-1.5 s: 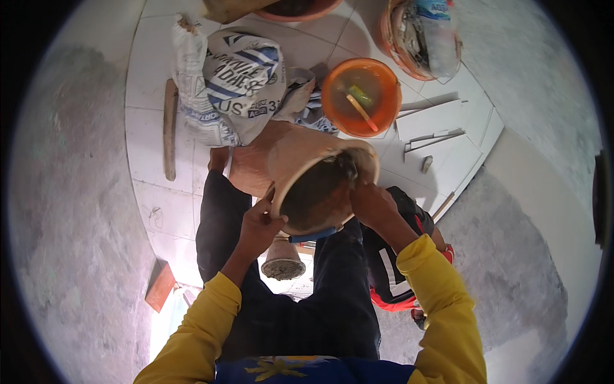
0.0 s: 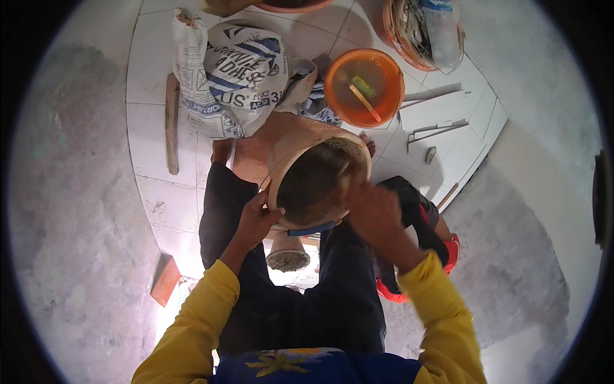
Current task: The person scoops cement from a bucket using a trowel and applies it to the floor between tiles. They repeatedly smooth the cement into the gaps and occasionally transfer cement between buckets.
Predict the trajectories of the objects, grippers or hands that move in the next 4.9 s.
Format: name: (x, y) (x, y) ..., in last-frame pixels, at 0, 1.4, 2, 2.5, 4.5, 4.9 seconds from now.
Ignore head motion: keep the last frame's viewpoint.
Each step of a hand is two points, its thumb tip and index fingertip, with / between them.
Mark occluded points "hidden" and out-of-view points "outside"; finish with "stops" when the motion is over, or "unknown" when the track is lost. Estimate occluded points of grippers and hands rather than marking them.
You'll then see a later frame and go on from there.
tan cement bucket with blue handle grip: (317, 177) (325, 173) (319, 180) (323, 183) (252, 293) (292, 331)
wooden-handled trowel: (349, 179) (339, 178) (345, 197) (318, 211) (236, 253) (274, 322)
left hand: (282, 212)/(280, 202) (288, 207)/(285, 199) (282, 212)/(279, 203) (280, 216)/(278, 207) (158, 330)/(159, 316) (256, 351)/(262, 351)
right hand: (351, 199)/(358, 186) (335, 200)/(334, 184) (350, 216)/(355, 200) (311, 217)/(311, 216) (250, 309)/(246, 292) (275, 357)/(276, 346)

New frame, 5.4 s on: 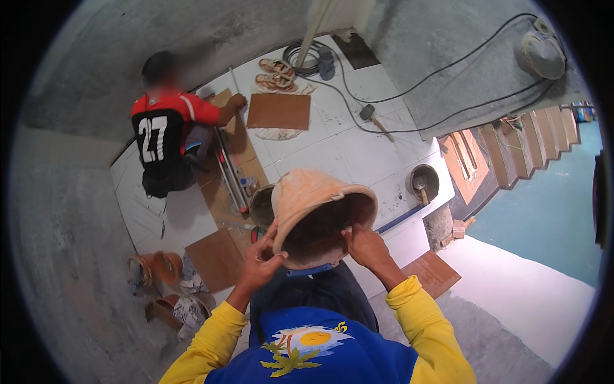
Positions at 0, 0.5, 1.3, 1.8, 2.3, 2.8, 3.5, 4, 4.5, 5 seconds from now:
tan cement bucket with blue handle grip: (321, 219) (373, 135) (372, 61) (348, 63) (343, 66) (334, 65) (328, 63) stops
wooden-handled trowel: (345, 230) (373, 158) (363, 90) (364, 80) (343, 72) stops
left hand: (280, 254)/(277, 246) (336, 153)/(329, 148) (353, 67)/(348, 64) (332, 67)/(328, 65) (324, 68)/(320, 69) (314, 63)/(312, 64) stops
right hand: (342, 233)/(353, 232) (385, 165)/(390, 152) (373, 78)/(372, 81) (367, 75)/(367, 79) (350, 68)/(350, 66) (363, 54)/(363, 58) (347, 36)/(349, 36) (345, 33)/(346, 33) (343, 37)/(344, 37) (347, 37)/(347, 38)

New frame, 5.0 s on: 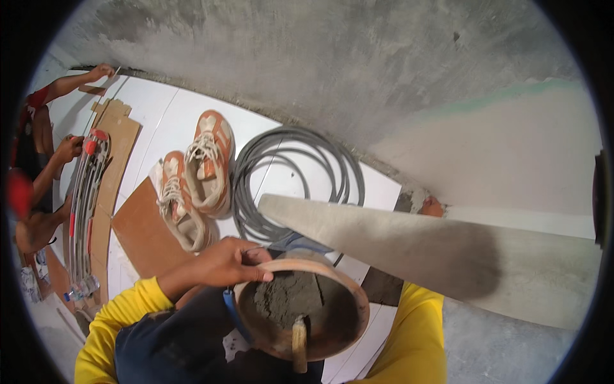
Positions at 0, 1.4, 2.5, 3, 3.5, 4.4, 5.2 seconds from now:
tan cement bucket with blue handle grip: (301, 307) (298, 306) (297, 304) (298, 305) (309, 310) (319, 319) (320, 312)
wooden-handled trowel: (301, 319) (301, 319) (301, 319) (301, 319) (301, 319) (314, 315) (316, 325)
left hand: (272, 278)/(269, 272) (277, 276)/(276, 266) (283, 275)/(283, 265) (281, 274)/(279, 264) (275, 272)/(272, 262) (297, 280)/(287, 276) (292, 275)/(280, 271)
right hand: (425, 202)/(424, 203) (428, 199)/(428, 198) (425, 199)/(426, 196) (430, 206)/(432, 202) (471, 316)/(470, 309) (308, 333)/(320, 332) (315, 349)/(329, 339)

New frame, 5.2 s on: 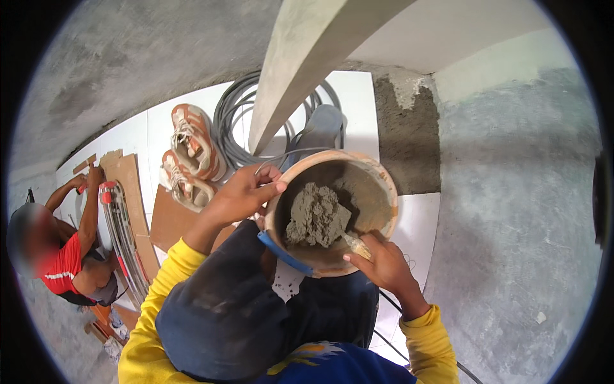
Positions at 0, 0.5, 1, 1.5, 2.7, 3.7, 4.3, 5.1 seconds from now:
wooden-handled trowel: (342, 233) (422, 174) (430, 149) (409, 157) (360, 234) (403, 109) (389, 108) (426, 151)
left hand: (286, 186)/(279, 190) (272, 184)/(266, 187) (270, 186)/(266, 190) (269, 188)/(265, 195) (287, 195)/(278, 195) (270, 198)/(265, 198) (272, 198)/(267, 198) (284, 196)/(276, 196)
right hand: (350, 258)/(363, 245) (430, 195)/(429, 199) (433, 153)/(426, 154) (413, 167)/(417, 165) (376, 251)/(379, 245) (405, 120)/(412, 121) (396, 108)/(391, 116) (418, 157)/(427, 158)

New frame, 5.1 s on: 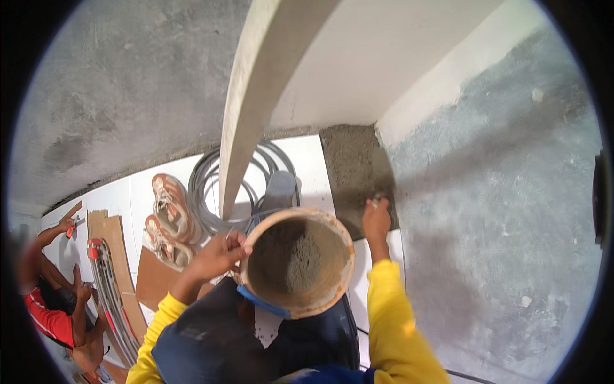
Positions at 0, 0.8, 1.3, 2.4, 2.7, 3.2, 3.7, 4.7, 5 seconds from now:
tan cement bucket with blue handle grip: (297, 263) (298, 264) (290, 264) (288, 265) stops
wooden-handled trowel: (377, 195) (296, 270) (368, 185) (333, 160) (334, 179) (355, 170) (337, 164) (375, 168) (358, 168)
left hand: (249, 250)/(244, 250) (255, 246)/(249, 250) (242, 246)/(238, 250) (240, 249)/(236, 252) (241, 248)/(238, 252) (240, 247)/(237, 251) (241, 247)/(238, 251) (238, 251)/(234, 254) (235, 249)/(232, 252)
right hand: (370, 202)/(379, 201) (304, 284)/(312, 277) (371, 205)/(375, 196) (329, 162)/(330, 165) (334, 185)/(335, 187) (350, 175)/(349, 176) (339, 170)/(338, 172) (369, 172)/(367, 175) (363, 169)/(354, 168)

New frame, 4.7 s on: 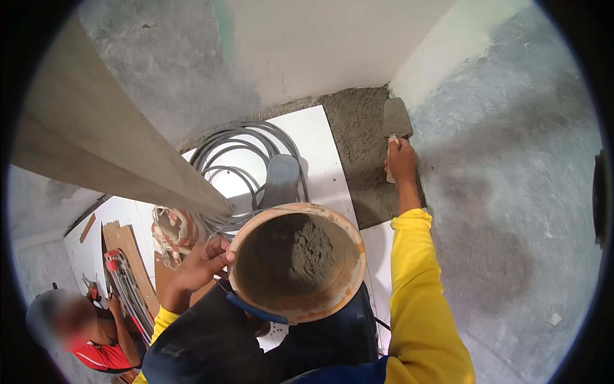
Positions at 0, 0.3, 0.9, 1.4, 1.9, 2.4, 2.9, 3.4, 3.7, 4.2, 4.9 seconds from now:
tan cement bucket with blue handle grip: (296, 263) (297, 260) (297, 261) (295, 260) (296, 262) (296, 261) (302, 258) (305, 257) (308, 245) stops
wooden-handled trowel: (395, 134) (375, 137) (404, 157) (381, 168) (388, 127) (373, 104) (357, 114) (385, 196) (384, 205) (384, 219) (382, 238)
left hand: (236, 254)/(234, 256) (234, 251)/(232, 254) (234, 252)/(233, 255) (234, 252)/(232, 253) (234, 252)/(233, 255) (233, 251)/(233, 252) (240, 248)/(239, 250) (245, 250)/(245, 247) (215, 244)/(233, 247) (215, 320)/(229, 307) outside/(180, 373)
right hand: (388, 140)/(387, 143) (380, 137)/(370, 137) (408, 154)/(413, 170) (385, 168)/(377, 172) (383, 133)/(391, 131) (386, 123)/(389, 115) (360, 126)/(364, 119) (372, 176)/(380, 160) (394, 214)/(396, 210) (382, 249)/(382, 242) (377, 243)/(376, 244)

